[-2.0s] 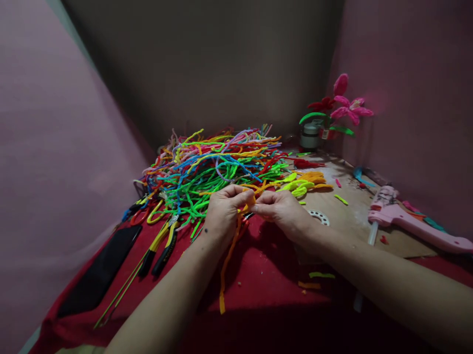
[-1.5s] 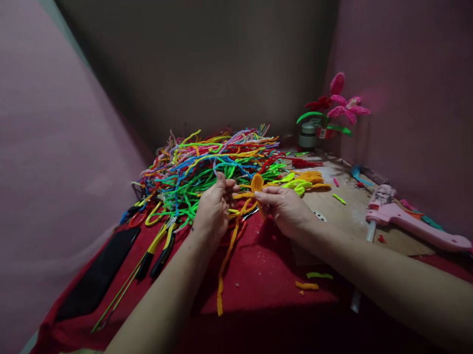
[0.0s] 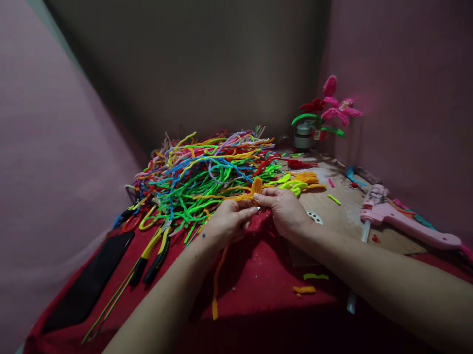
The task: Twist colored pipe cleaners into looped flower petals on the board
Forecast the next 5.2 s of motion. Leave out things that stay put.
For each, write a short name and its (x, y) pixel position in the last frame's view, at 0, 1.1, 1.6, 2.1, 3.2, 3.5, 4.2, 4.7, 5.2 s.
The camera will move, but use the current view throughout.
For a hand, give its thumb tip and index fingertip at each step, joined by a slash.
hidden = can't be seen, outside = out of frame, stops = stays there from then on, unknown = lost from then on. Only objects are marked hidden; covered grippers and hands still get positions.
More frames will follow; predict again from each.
orange pipe cleaner petal: (256, 189) (244, 210) (244, 210) (250, 194) (251, 193) (246, 200) (248, 204) (254, 190) (257, 181)
left hand: (260, 208)/(257, 211) (248, 198)/(247, 211) (247, 199)/(241, 213) (251, 205)/(245, 212) (244, 201)/(247, 201) (251, 205)/(251, 202) (250, 194)/(246, 198) (249, 204)/(248, 205) (238, 193)/(237, 199)
right hand: (252, 196)/(258, 202) (244, 219)/(252, 225) (243, 220)/(251, 228) (249, 202)/(262, 211) (249, 202)/(258, 211) (247, 212)/(255, 218) (249, 216)/(258, 221) (253, 195)/(259, 203) (255, 186)/(262, 195)

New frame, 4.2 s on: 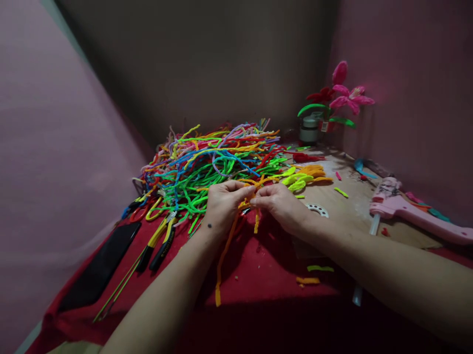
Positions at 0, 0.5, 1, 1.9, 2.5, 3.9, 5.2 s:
orange pipe cleaner petal: (252, 195) (258, 181) (261, 172) (264, 171) (267, 173) (272, 166) (274, 168)
left hand: (254, 185)/(250, 189) (253, 195)/(252, 195) (241, 183)/(241, 190) (269, 195)/(263, 202) (274, 197)/(268, 202) (228, 206)/(228, 210) (230, 216)/(236, 217)
right hand: (253, 206)/(262, 211) (256, 185)/(263, 194) (259, 177)/(266, 186) (259, 177)/(270, 181) (262, 180)/(268, 181) (269, 170)/(275, 178) (269, 174)/(276, 177)

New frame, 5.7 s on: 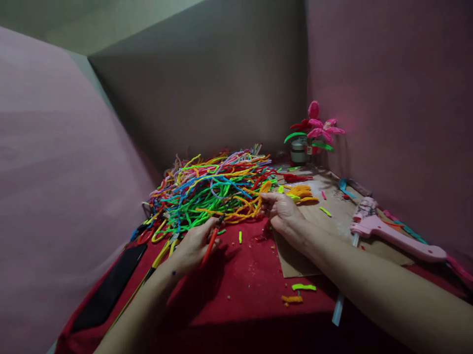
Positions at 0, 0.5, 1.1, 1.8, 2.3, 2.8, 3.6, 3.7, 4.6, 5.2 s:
orange pipe cleaner petal: (265, 191) (256, 196) (253, 204) (249, 210) (249, 203) (245, 209) (247, 212) (248, 210) (251, 209) (246, 210)
scissors with red and yellow handles: (214, 236) (234, 228) (237, 226) (233, 230) (227, 247) stops
left hand: (220, 240)/(224, 226) (229, 227)/(236, 214) (232, 228)/(238, 219) (226, 235)/(228, 235) (230, 233)/(232, 229) (247, 205)/(245, 209) (248, 203)/(245, 206) (246, 200)/(245, 202) (252, 211)/(249, 220) (248, 216)/(244, 223)
right hand: (262, 195)/(267, 196) (256, 202)/(258, 199) (253, 212)/(256, 208) (249, 218)/(252, 216) (248, 211)/(250, 211) (242, 218)/(247, 225) (243, 218)/(251, 225) (243, 218)/(249, 224) (248, 203)/(247, 206) (245, 204)/(242, 207)

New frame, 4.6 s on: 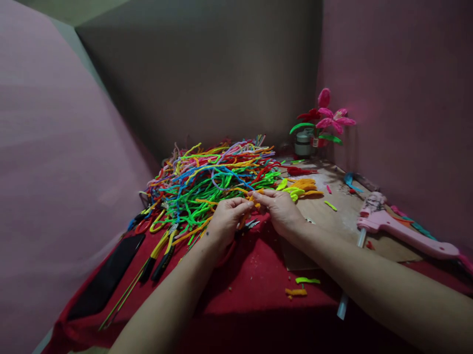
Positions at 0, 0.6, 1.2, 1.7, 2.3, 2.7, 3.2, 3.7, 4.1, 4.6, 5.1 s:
orange pipe cleaner petal: (255, 201) (250, 202) (237, 188) (290, 205) (300, 199) stops
long orange pipe cleaner: (219, 203) (219, 203) (219, 203) (219, 203) (219, 203) (219, 203) (236, 204) (250, 194) (250, 197) (258, 202) (253, 204)
left hand: (255, 203)/(252, 212) (252, 207)/(247, 215) (241, 197)/(238, 204) (287, 211)/(284, 212) (288, 200)/(289, 201) (246, 204)/(247, 204) (227, 204)/(227, 208) (229, 203)/(230, 203) (239, 212)/(241, 213) (247, 221)/(244, 230) (240, 214)/(239, 222)
right hand: (252, 194)/(251, 198) (249, 195)/(245, 198) (253, 189)/(252, 207) (229, 277)/(253, 272) (231, 272)/(255, 265) (234, 275)/(255, 268) (234, 273)/(255, 266) (240, 206)/(236, 201) (258, 185)/(258, 189) (278, 170)/(283, 174) (280, 163)/(277, 165)

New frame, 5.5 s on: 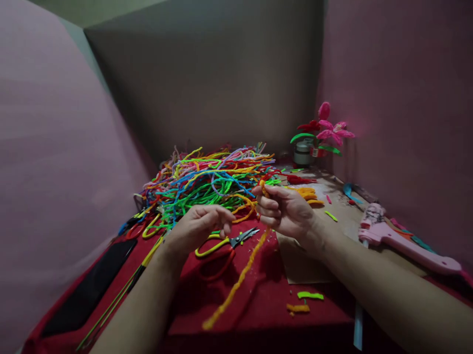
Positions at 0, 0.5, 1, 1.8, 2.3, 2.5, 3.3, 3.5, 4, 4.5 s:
long orange pipe cleaner: (244, 272) (260, 283) (264, 284) (270, 283) (265, 282) (263, 283) (263, 282) (266, 282) (272, 283) (270, 284)
left hand: (225, 213)/(236, 221) (242, 214)/(244, 215) (239, 215)/(239, 217) (232, 218)/(239, 223) (241, 213)/(242, 214) (242, 212)/(241, 216) (239, 210)/(240, 216) (240, 213)/(242, 215) (243, 221)/(244, 224) (240, 216)/(240, 219)
right hand: (265, 189)/(258, 192) (247, 221)/(244, 230) (247, 223)/(249, 229) (247, 225)/(252, 232) (246, 223)/(250, 231) (244, 223)/(247, 234) (243, 221)/(243, 225) stops

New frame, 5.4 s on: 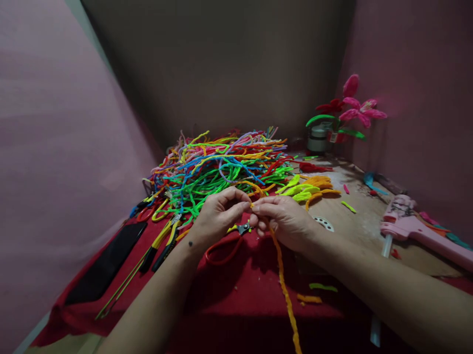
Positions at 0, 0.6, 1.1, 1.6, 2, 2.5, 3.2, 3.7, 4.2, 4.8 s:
long orange pipe cleaner: (281, 270) (280, 271) (290, 272) (291, 273) (291, 274) (295, 271) (276, 210) (369, 271) (322, 216) (285, 196)
left hand: (252, 205)/(251, 207) (250, 206)/(255, 207) (249, 205)/(249, 212) (252, 204)/(248, 214) (252, 211)/(250, 212) (250, 202)/(246, 190) (279, 222)/(297, 231) unknown
right hand: (252, 210)/(251, 214) (254, 207)/(255, 213) (252, 209)/(259, 213) (252, 208)/(262, 212) (252, 212)/(258, 215) (276, 180)/(273, 182) (286, 166)/(279, 167) unknown

